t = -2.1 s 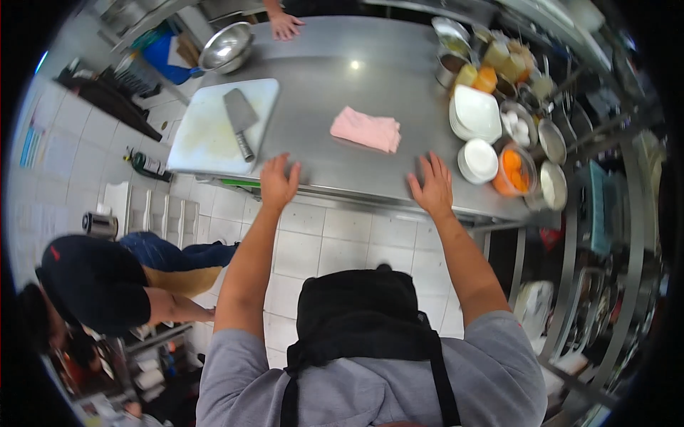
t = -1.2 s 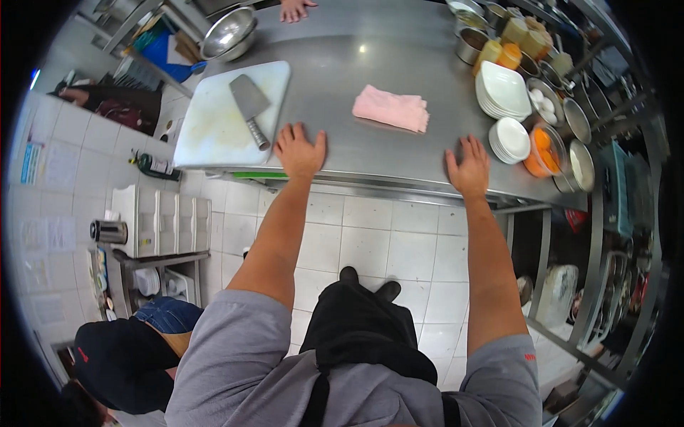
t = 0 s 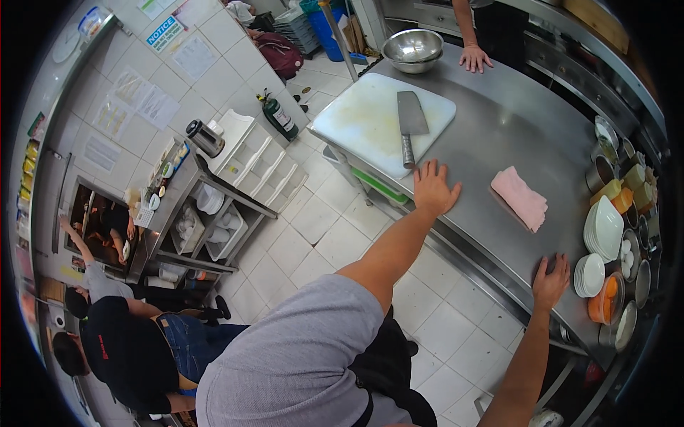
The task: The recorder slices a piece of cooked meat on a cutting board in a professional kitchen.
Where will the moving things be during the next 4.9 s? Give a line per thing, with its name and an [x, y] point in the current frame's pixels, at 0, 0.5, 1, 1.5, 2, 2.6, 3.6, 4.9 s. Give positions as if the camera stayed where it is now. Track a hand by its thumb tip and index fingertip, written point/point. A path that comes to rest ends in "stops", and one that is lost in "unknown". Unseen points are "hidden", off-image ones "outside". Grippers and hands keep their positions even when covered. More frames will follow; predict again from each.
left hand: [459, 184]/[444, 165] [458, 184]/[443, 165] [458, 184]/[443, 164] [458, 185]/[444, 165] [472, 187]/[461, 169] [449, 181]/[436, 162] [446, 182]/[433, 166] [455, 178]/[441, 162]

